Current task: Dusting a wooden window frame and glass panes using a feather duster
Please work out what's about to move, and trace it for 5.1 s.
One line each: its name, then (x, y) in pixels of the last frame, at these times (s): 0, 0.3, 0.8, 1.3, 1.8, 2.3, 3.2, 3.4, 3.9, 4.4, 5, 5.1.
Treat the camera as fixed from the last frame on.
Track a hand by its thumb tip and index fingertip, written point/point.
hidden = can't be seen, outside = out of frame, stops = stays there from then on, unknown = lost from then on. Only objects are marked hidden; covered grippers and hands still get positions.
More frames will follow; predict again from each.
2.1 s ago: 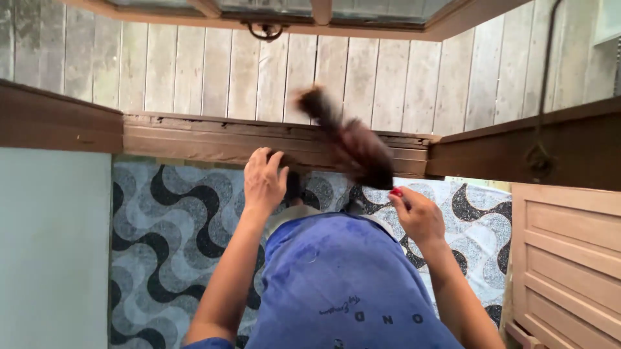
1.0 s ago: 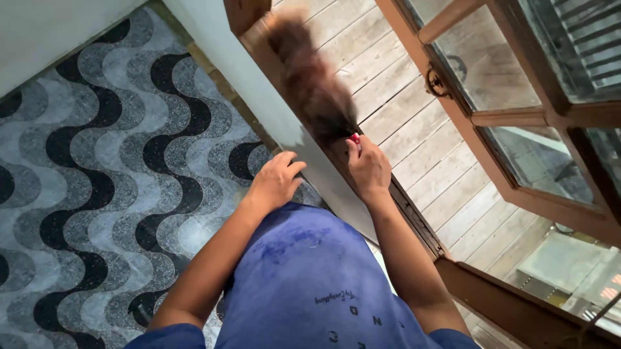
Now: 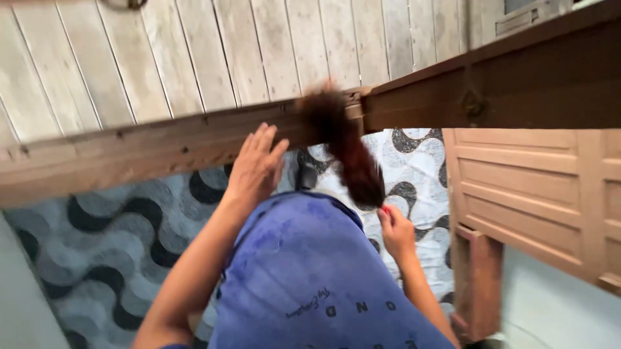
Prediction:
brown feather duster with red handle: (353, 157) (392, 189) (420, 131) (416, 105) outside (217, 143) (135, 152) (101, 152) (37, 113) outside hidden hidden
left hand: (282, 162)/(286, 143) (284, 169)/(287, 147) (311, 183)/(314, 163) (316, 206)/(319, 187) (222, 242)/(218, 226) (223, 264)/(214, 251) (218, 240)/(209, 227) (187, 240)/(178, 226) (145, 239)/(138, 224) (153, 244)/(140, 229) stops
right hand: (382, 211)/(384, 206) (397, 221)/(399, 223) (417, 179)/(404, 182) (356, 178)/(352, 184) (306, 56)/(302, 35) (294, 159)/(289, 147) (216, 160)/(229, 149) (173, 166)/(190, 156) (128, 128)/(147, 113) (43, 33)/(49, 12) outside outside

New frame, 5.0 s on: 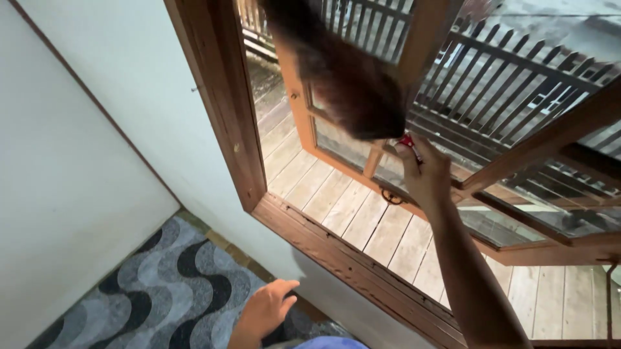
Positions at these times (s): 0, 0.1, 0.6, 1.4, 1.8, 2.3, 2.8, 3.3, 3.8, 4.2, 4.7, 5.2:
brown feather duster with red handle: (346, 82) (374, 68) (351, 51) outside (390, 126) (353, 140) (367, 180) (409, 244) (355, 263) (292, 247) (297, 234) (373, 279)
left hand: (294, 299)/(298, 283) (293, 297)/(297, 283) (278, 289)/(284, 276) (294, 280)/(302, 269) (293, 291)/(300, 277) (281, 304)/(286, 289) (287, 301)/(292, 286) (302, 296)/(308, 283) (321, 299)/(329, 288) (295, 306)/(301, 295) (264, 316)/(269, 306) (251, 289)/(253, 279)
right hand: (401, 147)/(402, 142) (398, 140)/(398, 136) (401, 136)/(401, 137) (496, 201)/(478, 210) (434, 194)/(435, 193) (390, 190)/(393, 195) (401, 222)/(405, 227) (438, 295)/(441, 301) (377, 314)/(385, 317) (334, 280)/(341, 285) (328, 285)/(333, 288) (364, 339)/outside

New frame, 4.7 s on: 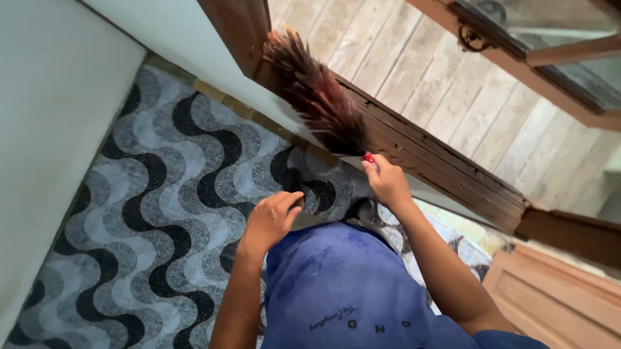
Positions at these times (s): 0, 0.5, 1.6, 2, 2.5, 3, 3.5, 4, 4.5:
brown feather duster with red handle: (320, 101) (415, 150) (40, 310) outside outside outside outside outside outside
left hand: (300, 208)/(302, 195) (278, 178)/(277, 167) outside outside outside outside outside outside outside
right hand: (364, 163)/(367, 162) (402, 211)/(397, 223) (109, 324)/(120, 296) outside outside outside outside outside outside

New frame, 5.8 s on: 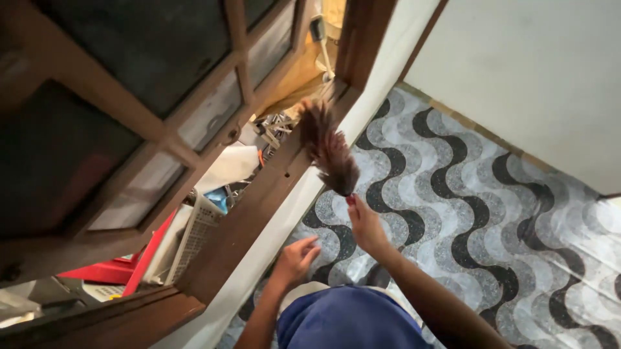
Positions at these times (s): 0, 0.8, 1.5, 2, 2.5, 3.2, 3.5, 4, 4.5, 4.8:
brown feather duster with red handle: (331, 153) (310, 132) (249, 223) outside (269, 228) (255, 114) (253, 105) (263, 57) (237, 76) (312, 152)
left hand: (320, 249)/(318, 239) (284, 182)/(279, 163) (264, 293)/(249, 280) outside (292, 296)/(276, 283) (242, 188)/(234, 169) (228, 168)/(223, 149) (221, 132)/(210, 109) (203, 156)/(209, 128) (271, 209)/(271, 191)
right hand: (348, 210)/(348, 196) (386, 219)/(382, 212) (375, 229)/(371, 225) (338, 245)/(331, 243) (349, 251)/(343, 248) (375, 244)/(371, 239) (370, 241)/(367, 235) (384, 235)/(378, 231) (386, 236)/(380, 232) (378, 236)/(374, 232)

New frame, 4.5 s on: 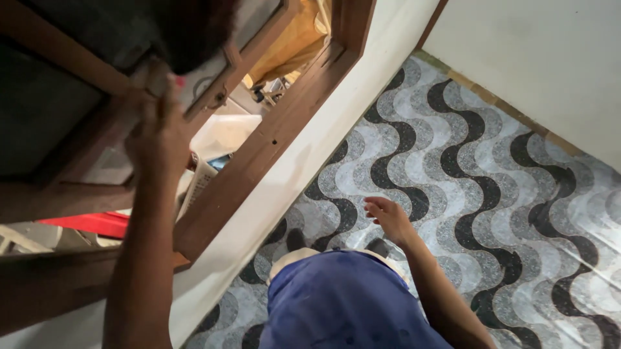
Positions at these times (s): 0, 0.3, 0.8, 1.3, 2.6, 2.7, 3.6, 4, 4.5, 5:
brown feather duster with red handle: (199, 24) (295, 116) (306, 87) (228, 169) (234, 1) outside outside hidden (8, 35) (167, 84)
left hand: (168, 110)/(170, 80) (252, 171)/(252, 154) (286, 141)/(286, 124) (239, 233)/(229, 219) (182, 90)/(188, 60) (167, 78)/(174, 52) outside outside (154, 201)/(128, 182) (260, 228)/(239, 213)
right hand: (368, 206)/(364, 202) (361, 206)/(359, 202) (365, 213)/(364, 209) (347, 205)/(346, 201) (381, 201)/(375, 199) (376, 195)/(370, 194) (370, 180)/(365, 183) (345, 173)/(342, 172) (294, 179)/(288, 172) (268, 88)/(264, 80)

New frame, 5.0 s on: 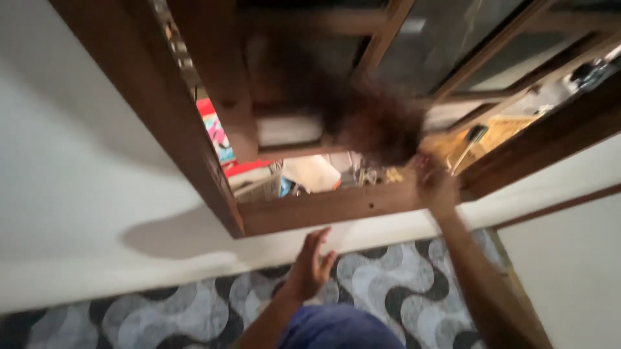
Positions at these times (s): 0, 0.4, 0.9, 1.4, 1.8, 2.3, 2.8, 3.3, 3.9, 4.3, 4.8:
brown feather duster with red handle: (354, 114) (320, 181) (354, 213) (388, 224) (427, 217) (420, 227) (364, 239) (370, 231) (465, 221) (345, 240) (277, 233)
left hand: (334, 253)/(329, 230) (291, 265)/(292, 257) (302, 264)/(308, 255) (325, 258)/(336, 255) (340, 272)/(353, 270) (350, 278)/(361, 272) (325, 269)/(336, 264) (331, 274)/(342, 272) (347, 283)/(358, 277) (318, 275)/(325, 267) (281, 279)/(283, 278)
right hand: (416, 168)/(417, 161) (374, 207)/(376, 211) (388, 259)/(390, 255) (421, 273)/(418, 282) (443, 273)/(441, 279) (439, 280)/(440, 290) (404, 284)/(409, 297) (396, 274)/(403, 292) (443, 270)/(446, 281) (389, 285)/(393, 287) (333, 278)/(333, 271)

